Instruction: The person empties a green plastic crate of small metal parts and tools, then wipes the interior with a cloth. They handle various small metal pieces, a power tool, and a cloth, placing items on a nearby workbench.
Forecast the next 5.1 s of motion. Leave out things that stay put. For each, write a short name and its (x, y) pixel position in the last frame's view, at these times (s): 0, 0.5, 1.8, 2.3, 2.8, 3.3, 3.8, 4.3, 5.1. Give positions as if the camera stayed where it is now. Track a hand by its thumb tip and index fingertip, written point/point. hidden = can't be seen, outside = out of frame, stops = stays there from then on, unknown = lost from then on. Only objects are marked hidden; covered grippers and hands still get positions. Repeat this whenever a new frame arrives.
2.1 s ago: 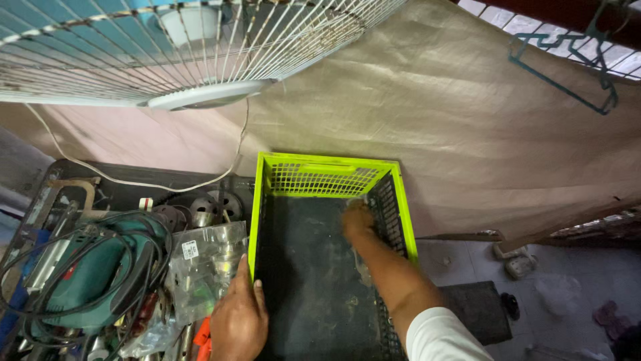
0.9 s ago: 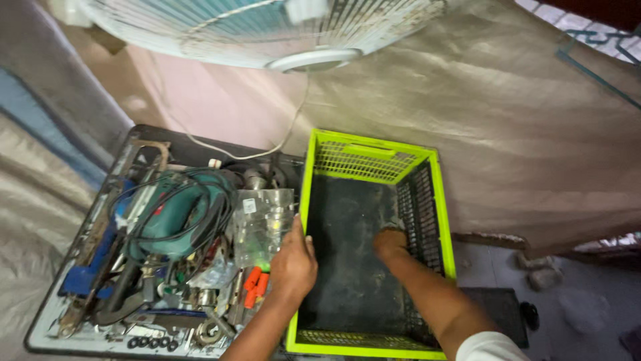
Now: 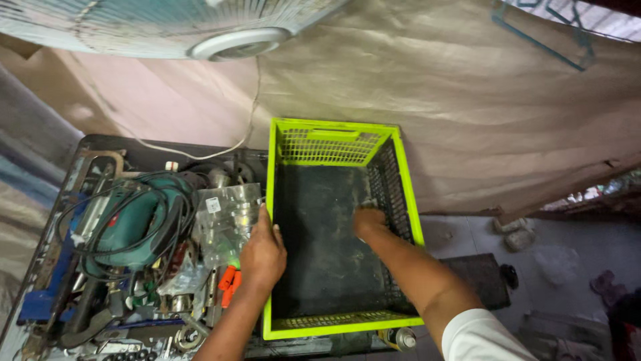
green and black plastic crate: (335, 229) (338, 222) (382, 206) (395, 206) (383, 203) (390, 201) (419, 197) (473, 207) (393, 212)
small grey cloth: (368, 206) (441, 199) stops
left hand: (275, 227)/(260, 204) (279, 224)/(264, 198) (331, 194)/(323, 164) (342, 194)/(334, 165) (334, 208)/(321, 179) (343, 200)/(332, 173) (390, 203)/(364, 171) (472, 257)/(468, 242) (393, 270)/(412, 280)
right hand: (361, 227)/(364, 215) (387, 176)/(395, 167) (447, 201)/(447, 203) (459, 194)/(460, 199) (448, 196)/(448, 191) (460, 192)/(458, 186) (492, 163)/(493, 155) (520, 131)/(516, 119) (395, 140)/(390, 128)

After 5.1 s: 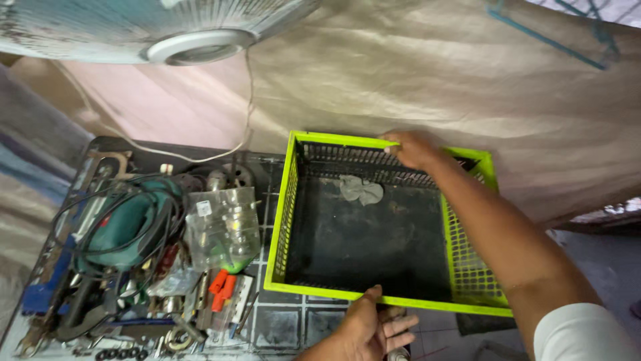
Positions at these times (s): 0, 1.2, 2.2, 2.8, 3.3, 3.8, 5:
green and black plastic crate: (381, 226) (344, 230) stops
small grey cloth: (361, 190) (361, 190) hidden (297, 199) (325, 200) hidden (400, 200)
left hand: (375, 288)/(398, 299) (259, 206)/(236, 187) (258, 220)/(244, 189) (259, 219)/(245, 190) (258, 221)/(247, 191) (258, 221)/(244, 191) (261, 218)/(249, 188)
right hand: (386, 150)/(382, 137) (346, 155)/(349, 142) (276, 214)/(272, 207) (294, 207)/(292, 201) (329, 211)/(328, 203) (288, 212)/(286, 203) (390, 210)/(393, 205)

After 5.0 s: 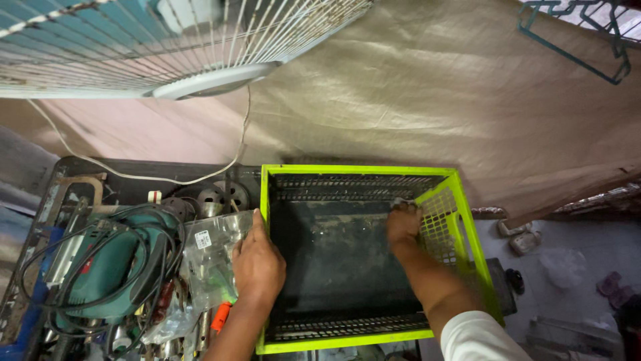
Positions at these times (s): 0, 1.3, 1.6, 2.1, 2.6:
small grey cloth: (403, 205) (391, 206) (367, 209) (393, 207) (382, 204)
right hand: (395, 218)/(397, 212) (384, 218)/(385, 214) (366, 232)/(363, 226) (387, 219)/(385, 209) (378, 210)/(374, 200)

